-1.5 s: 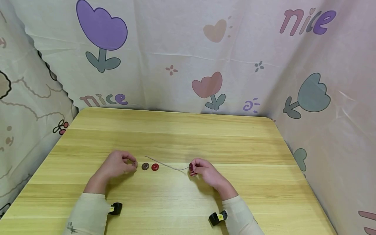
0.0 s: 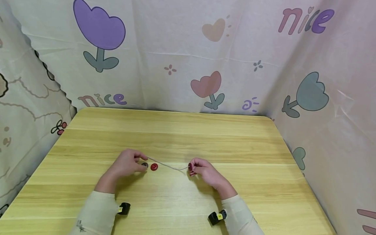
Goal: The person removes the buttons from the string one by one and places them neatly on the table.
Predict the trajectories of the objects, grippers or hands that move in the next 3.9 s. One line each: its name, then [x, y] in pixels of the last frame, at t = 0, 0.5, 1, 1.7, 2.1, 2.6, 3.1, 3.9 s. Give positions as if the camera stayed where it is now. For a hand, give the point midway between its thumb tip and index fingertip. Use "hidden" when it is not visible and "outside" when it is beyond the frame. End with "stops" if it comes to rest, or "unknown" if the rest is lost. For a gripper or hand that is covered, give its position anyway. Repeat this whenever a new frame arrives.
dark maroon button: [190, 167] [190, 167] [190, 167] [190, 167] [190, 167] [190, 167] [190, 166] [183, 164]
thin string: [167, 166] [168, 166] [173, 167] [184, 168] [152, 158] [153, 159] [156, 160] [152, 159]
left hand: [142, 166] [154, 168] [167, 170] [180, 172] [183, 172] [181, 169] [189, 170] [180, 169]

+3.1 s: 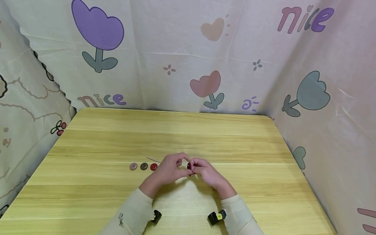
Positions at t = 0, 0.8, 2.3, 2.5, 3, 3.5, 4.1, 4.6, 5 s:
dark maroon button: [189, 166] [182, 164] [159, 155] [156, 155] [149, 153] [143, 151] [138, 150] [132, 150] [132, 151]
thin string: [155, 161] [152, 160] [172, 161] [171, 161] [169, 160] [167, 160] [166, 159] [165, 159] [167, 163]
left hand: [188, 170] [179, 169] [155, 159] [152, 158] [145, 156] [139, 155] [134, 153] [128, 152] [128, 153]

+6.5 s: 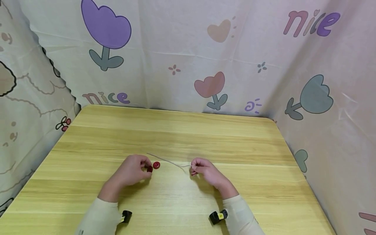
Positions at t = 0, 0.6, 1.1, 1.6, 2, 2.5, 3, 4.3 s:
thin string: [170, 162] [169, 162] [169, 162] [169, 162] [170, 163] [177, 165] [186, 167] [186, 162]
left hand: [146, 173] [151, 177] [151, 178] [151, 178] [159, 171] [170, 169] [179, 169] [182, 163]

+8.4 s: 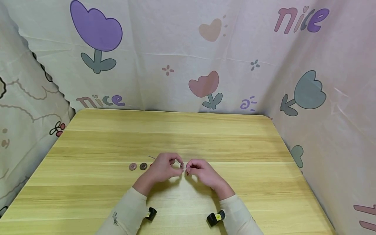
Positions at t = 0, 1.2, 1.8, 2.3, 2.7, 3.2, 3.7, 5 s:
pink button: [183, 166] [169, 160] [162, 158] [157, 155] [151, 154] [146, 153] [141, 153] [133, 151]
thin string: [153, 157] [178, 164] [174, 163] [171, 161] [169, 161] [167, 161] [165, 161] [163, 161]
left hand: [179, 171] [166, 163] [159, 160] [153, 158] [147, 157] [141, 156] [137, 156] [128, 154]

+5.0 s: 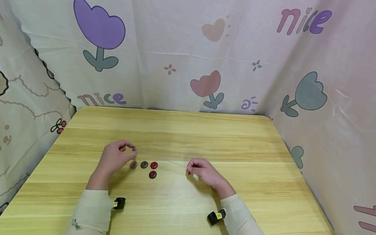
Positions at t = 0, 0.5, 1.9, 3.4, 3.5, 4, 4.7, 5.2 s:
pink button: [135, 149] [129, 148] [137, 166] [143, 175] [143, 175] [142, 177] hidden hidden
thin string: [164, 159] [162, 159] [163, 164] [163, 164] [163, 164] [165, 165] [173, 168] [182, 167]
left hand: [130, 152] [124, 151] [134, 170] [139, 178] [139, 178] [148, 171] [163, 165] [175, 168]

